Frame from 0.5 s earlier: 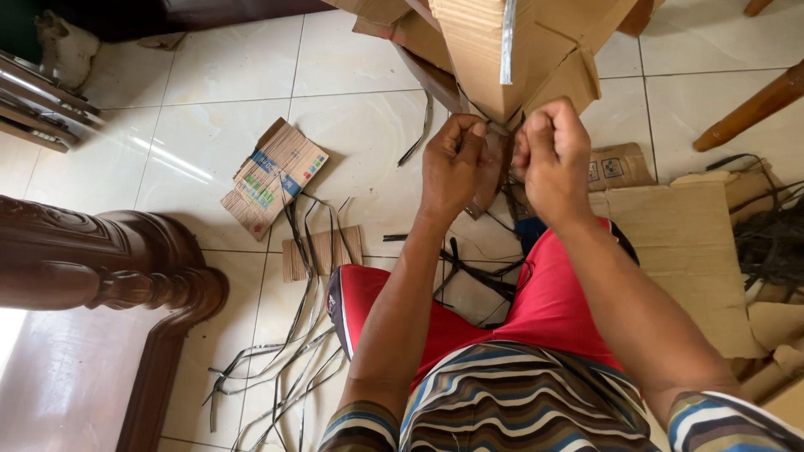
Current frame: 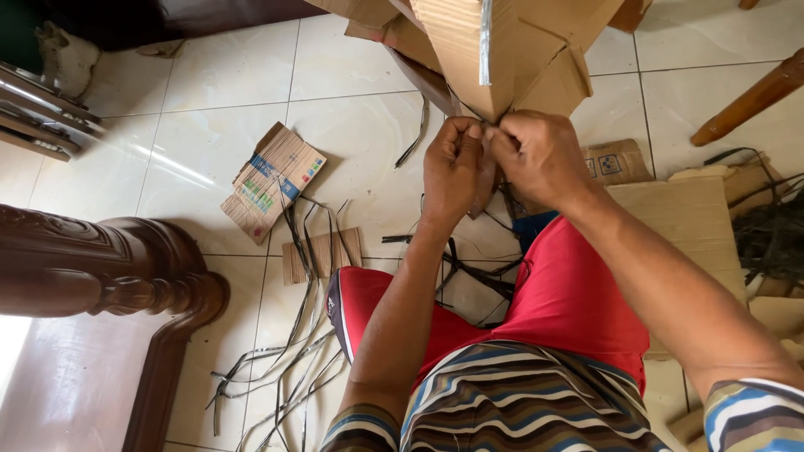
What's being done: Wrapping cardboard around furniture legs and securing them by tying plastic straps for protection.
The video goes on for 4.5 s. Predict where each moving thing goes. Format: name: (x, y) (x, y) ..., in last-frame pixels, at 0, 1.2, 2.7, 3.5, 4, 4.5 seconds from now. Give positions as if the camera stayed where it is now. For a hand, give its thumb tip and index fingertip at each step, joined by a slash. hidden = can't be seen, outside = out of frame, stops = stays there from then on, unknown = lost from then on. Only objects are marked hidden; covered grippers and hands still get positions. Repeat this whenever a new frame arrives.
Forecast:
left hand: (468, 124)/(484, 129) (482, 145)/(490, 140) (490, 140)/(494, 137) (486, 138)/(492, 138) (488, 144)/(491, 146) (485, 142)/(468, 129)
right hand: (491, 133)/(513, 153) (519, 157)/(499, 152) (502, 159)/(490, 152) (500, 134)/(491, 135) (502, 136)/(495, 131) (501, 136)/(498, 128)

